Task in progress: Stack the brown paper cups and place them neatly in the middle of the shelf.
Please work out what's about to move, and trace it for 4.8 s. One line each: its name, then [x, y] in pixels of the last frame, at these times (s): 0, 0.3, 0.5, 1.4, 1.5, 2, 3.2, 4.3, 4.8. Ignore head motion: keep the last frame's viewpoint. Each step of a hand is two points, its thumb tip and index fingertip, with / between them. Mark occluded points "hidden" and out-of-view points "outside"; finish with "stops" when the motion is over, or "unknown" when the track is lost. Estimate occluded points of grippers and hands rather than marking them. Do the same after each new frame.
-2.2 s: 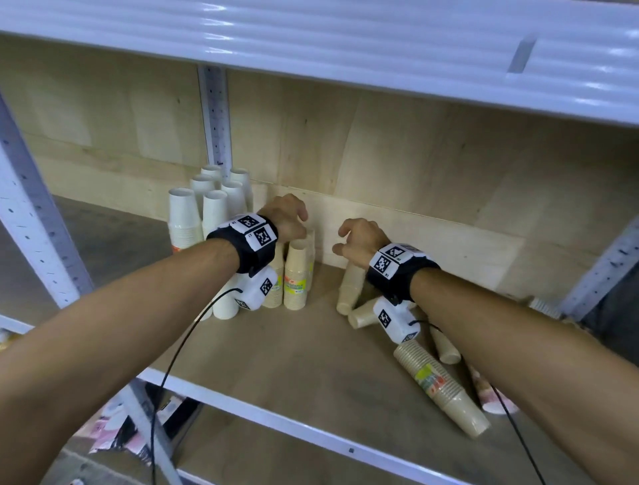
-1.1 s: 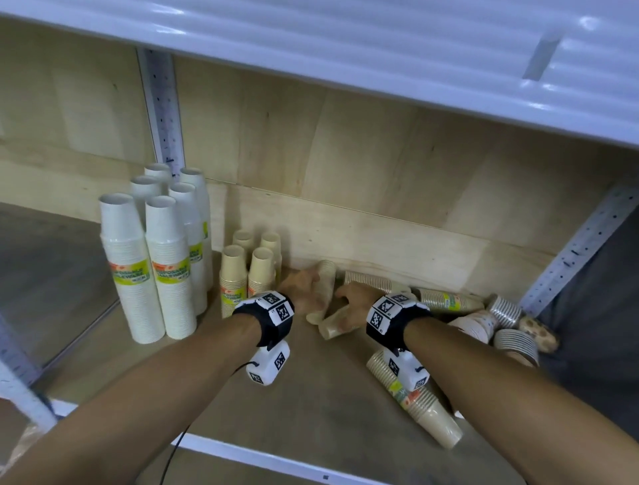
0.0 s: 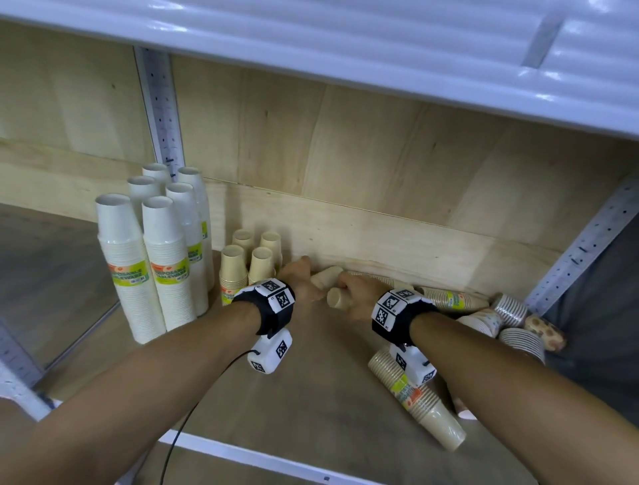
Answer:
brown paper cup stack: [324, 278] [326, 290] [315, 303] [322, 314] [322, 315] [323, 318] [252, 350] [215, 339] [236, 325]
brown paper cup stack: [340, 298] [356, 295] [355, 299] [347, 316] [347, 317] [348, 319] [300, 337] [255, 326] [268, 303]
left hand: [326, 289]/[312, 273] [321, 274]/[313, 260] [323, 270]/[319, 255] [330, 270]/[334, 257] [331, 267]/[332, 256] [338, 274]/[331, 259] [262, 293]/[264, 285] [253, 267]/[257, 254] [353, 284]/[359, 265]
right hand: [348, 314]/[342, 293] [354, 292]/[348, 267] [351, 286]/[349, 261] [343, 279]/[351, 274] [345, 283]/[349, 278] [343, 283]/[350, 277] [297, 296]/[298, 282] [271, 282]/[270, 256] [383, 294]/[385, 273]

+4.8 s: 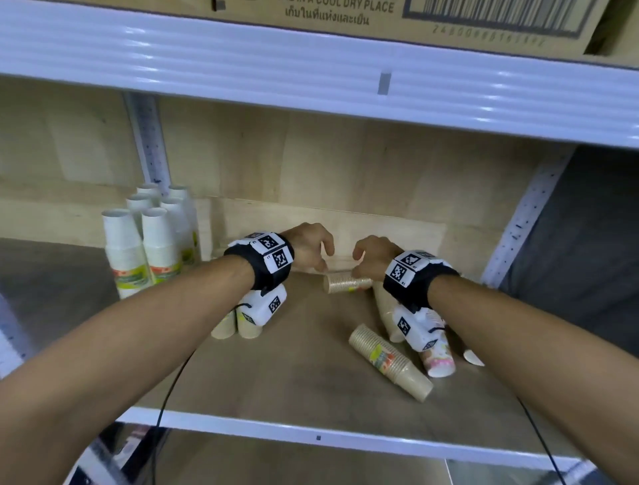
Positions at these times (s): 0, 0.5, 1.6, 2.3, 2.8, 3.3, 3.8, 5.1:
brown paper cup stack: [388, 362] [388, 362] [377, 355] [362, 329] [342, 289] [341, 293] [342, 302] [329, 302]
brown paper cup stack: [386, 310] [386, 310] [387, 300] [387, 294] [383, 303] [365, 305] [365, 305] [354, 305]
left hand: [327, 268]/[331, 253] [385, 326]/[393, 309] [351, 351]/[369, 328] [334, 333]/[352, 312] [342, 308]/[340, 286] [340, 318]/[343, 296] [361, 270]/[350, 256] [342, 274]/[342, 267]
right hand: [353, 275]/[355, 258] [394, 312]/[401, 297] [388, 334]/[398, 307] [397, 299]/[404, 299] [380, 271]/[387, 266] [356, 273]/[367, 265] [367, 276]/[367, 268] [355, 273]/[364, 269]

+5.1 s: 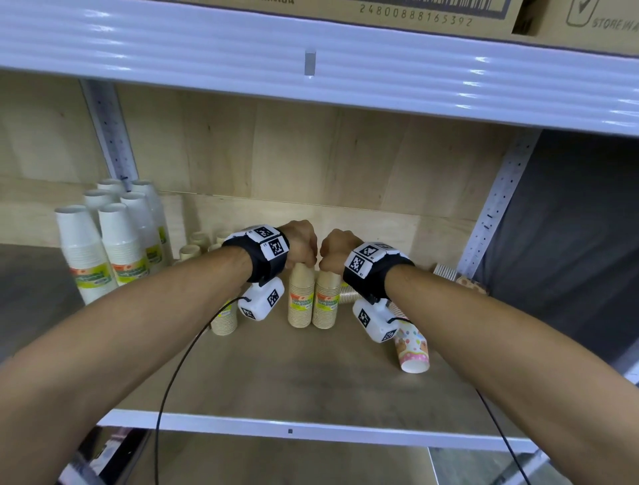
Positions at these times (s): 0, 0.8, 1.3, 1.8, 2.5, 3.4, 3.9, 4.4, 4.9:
brown paper cup stack: [301, 296] [197, 334] [172, 330] [171, 327] [177, 300] stops
brown paper cup stack: [326, 298] [231, 327] [207, 325] [205, 323] [208, 298] stops
brown paper cup stack: [348, 294] [348, 294] [348, 294] [348, 294] [348, 294] [353, 311] [355, 312] [352, 310] [327, 280]
brown paper cup stack: [398, 274] [398, 274] [398, 274] [398, 274] hidden [388, 273] [385, 275] [382, 277] [370, 269]
left hand: [311, 267]/[312, 261] [204, 293]/[202, 287] [175, 295]/[177, 286] [166, 285]/[184, 275] [274, 232]/[275, 224] [356, 309]/[353, 280] [346, 323]/[346, 304] [342, 320]/[345, 301] [326, 300]/[325, 274]
right hand: [326, 265]/[333, 261] [221, 297]/[229, 286] [200, 297]/[200, 286] [199, 291]/[208, 282] [321, 246]/[330, 239] [399, 280]/[395, 260] unknown

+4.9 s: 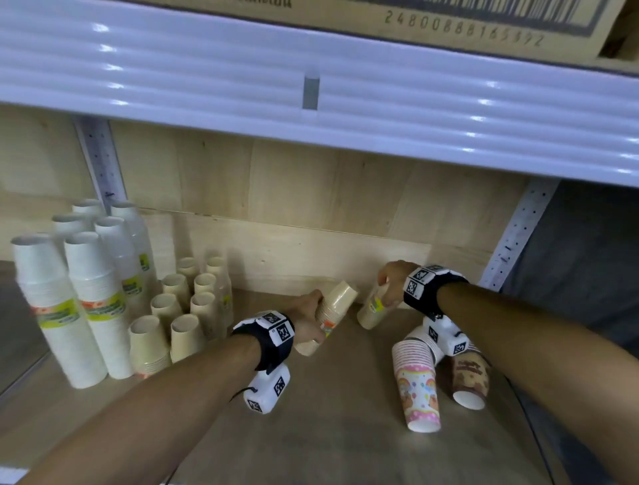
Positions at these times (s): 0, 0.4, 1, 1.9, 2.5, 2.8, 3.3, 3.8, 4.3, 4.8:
brown paper cup stack: [326, 318] [311, 317] [308, 333] [312, 346] [309, 350] [291, 376] [188, 440] [115, 441] [112, 436] [127, 444]
brown paper cup stack: [375, 304] [355, 322] [338, 340] [340, 342] [338, 345] [323, 362] [249, 414] [169, 430] [168, 417] [175, 418]
left hand: [325, 341]/[324, 309] [313, 335]/[308, 304] [317, 339]/[308, 309] [325, 297]/[325, 287] [320, 307]/[320, 298] [295, 323]/[297, 315] [198, 363]/[202, 343] [128, 380]/[139, 358] [127, 371]/[147, 350] [194, 323]/[209, 300]
right hand: [384, 299]/[382, 282] [360, 308]/[358, 291] [333, 316]/[337, 298] [337, 303]/[345, 303] [338, 313]/[341, 309] [321, 325]/[319, 313] [244, 365]/[248, 344] [161, 398]/[167, 371] [156, 373]/[165, 348] [246, 331]/[244, 310]

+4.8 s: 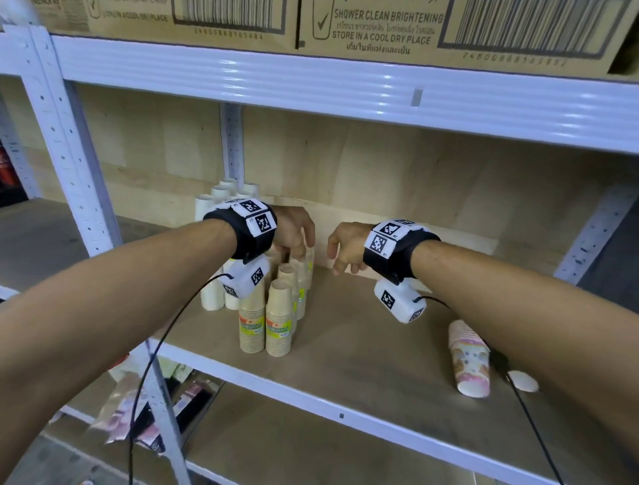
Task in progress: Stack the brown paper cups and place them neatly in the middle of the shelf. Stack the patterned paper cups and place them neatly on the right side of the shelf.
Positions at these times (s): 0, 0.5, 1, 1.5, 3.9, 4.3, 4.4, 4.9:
pink patterned cup stack: [469, 358] [469, 358] [475, 360] [479, 374] hidden hidden [334, 303] [337, 288]
brown patterned cup stack: [517, 375] [517, 375] [528, 353] [532, 353] hidden hidden [366, 308] [370, 290]
left hand: [300, 262]/[309, 250] [403, 290]/[414, 273] [463, 349]/[491, 327] [465, 380]/[494, 365] unknown
right hand: [335, 273]/[333, 261] [453, 292]/[456, 287] [532, 354]/[546, 342] [520, 364]/[556, 352] unknown

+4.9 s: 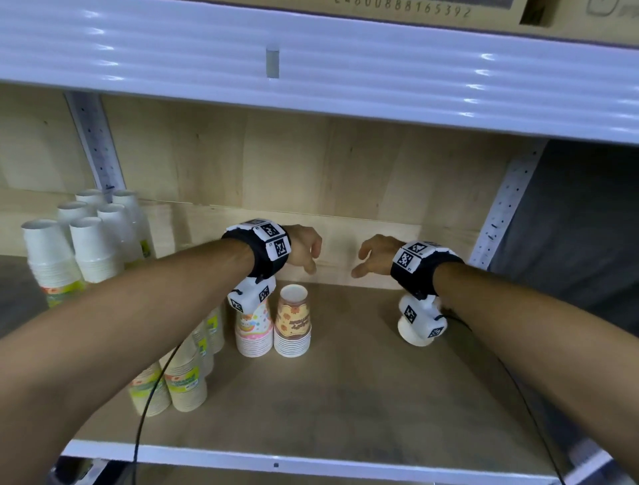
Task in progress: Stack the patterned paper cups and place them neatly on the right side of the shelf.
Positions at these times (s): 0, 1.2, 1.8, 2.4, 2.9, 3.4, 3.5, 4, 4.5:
pink patterned cup stack: [413, 322] [430, 309] [424, 302] [398, 307] [388, 317] [388, 326] [389, 326] [388, 314] [388, 282]
brown patterned cup stack: hidden [452, 295] [453, 293] [435, 310] [422, 326] [422, 332] [420, 332] [426, 324] [421, 289]
left hand: [314, 269]/[315, 254] [439, 330]/[429, 305] [418, 325]/[419, 299] [399, 337]/[388, 300] [390, 342]/[390, 309] [418, 296]/[395, 273] [419, 297]/[394, 282] [401, 291]/[390, 284] [397, 264]/[399, 249]
right hand: [352, 272]/[362, 259] [463, 307]/[469, 288] [456, 303]/[468, 288] [429, 297]/[441, 280] [418, 313]/[425, 291] [417, 298]/[431, 296] [414, 295]/[428, 294] [417, 296]/[427, 289] [419, 269]/[419, 260]

